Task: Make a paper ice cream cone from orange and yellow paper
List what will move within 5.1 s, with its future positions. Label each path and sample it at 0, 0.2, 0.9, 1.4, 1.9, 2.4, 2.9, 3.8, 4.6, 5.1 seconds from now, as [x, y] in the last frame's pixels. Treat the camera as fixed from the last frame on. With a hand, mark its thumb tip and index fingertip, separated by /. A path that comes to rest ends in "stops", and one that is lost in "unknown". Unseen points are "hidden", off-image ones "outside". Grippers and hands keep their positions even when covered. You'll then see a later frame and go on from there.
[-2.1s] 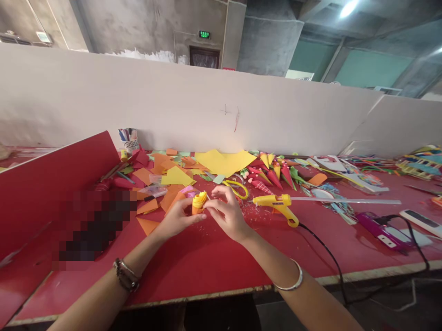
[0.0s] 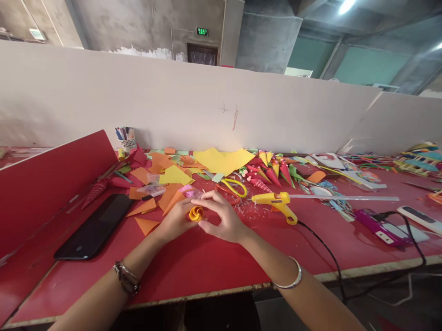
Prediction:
orange paper cone with yellow swirl top: [196, 214] [197, 213] [198, 212] [201, 212] [203, 212] [201, 209] [202, 190] [205, 191] [209, 201] [186, 229]
left hand: [205, 218]/[206, 211] [205, 218]/[206, 209] [204, 217]/[206, 212] [204, 217]/[205, 216] [201, 214]/[202, 218] [203, 213]/[201, 219] [209, 217]/[207, 226] [208, 212]/[206, 224] [204, 216]/[199, 227] [180, 192]/[183, 207]
right hand: [201, 222]/[191, 204] [197, 224]/[191, 205] [198, 220]/[193, 208] [197, 222]/[195, 212] [198, 221]/[192, 207] [199, 215]/[194, 211] [202, 209]/[197, 210] [202, 206]/[200, 211] [209, 214]/[210, 226] [205, 205]/[204, 209]

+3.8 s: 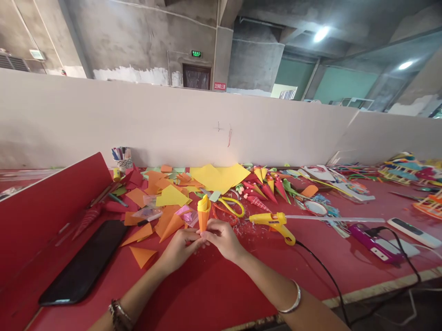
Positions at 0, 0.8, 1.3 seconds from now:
orange paper cone with yellow swirl top: [204, 215] [209, 225] [185, 258]
left hand: [208, 239]/[206, 252] [204, 242]/[199, 254] [179, 217]/[182, 232]
right hand: [202, 233]/[199, 238] [209, 240]/[210, 253] [204, 230]/[203, 234]

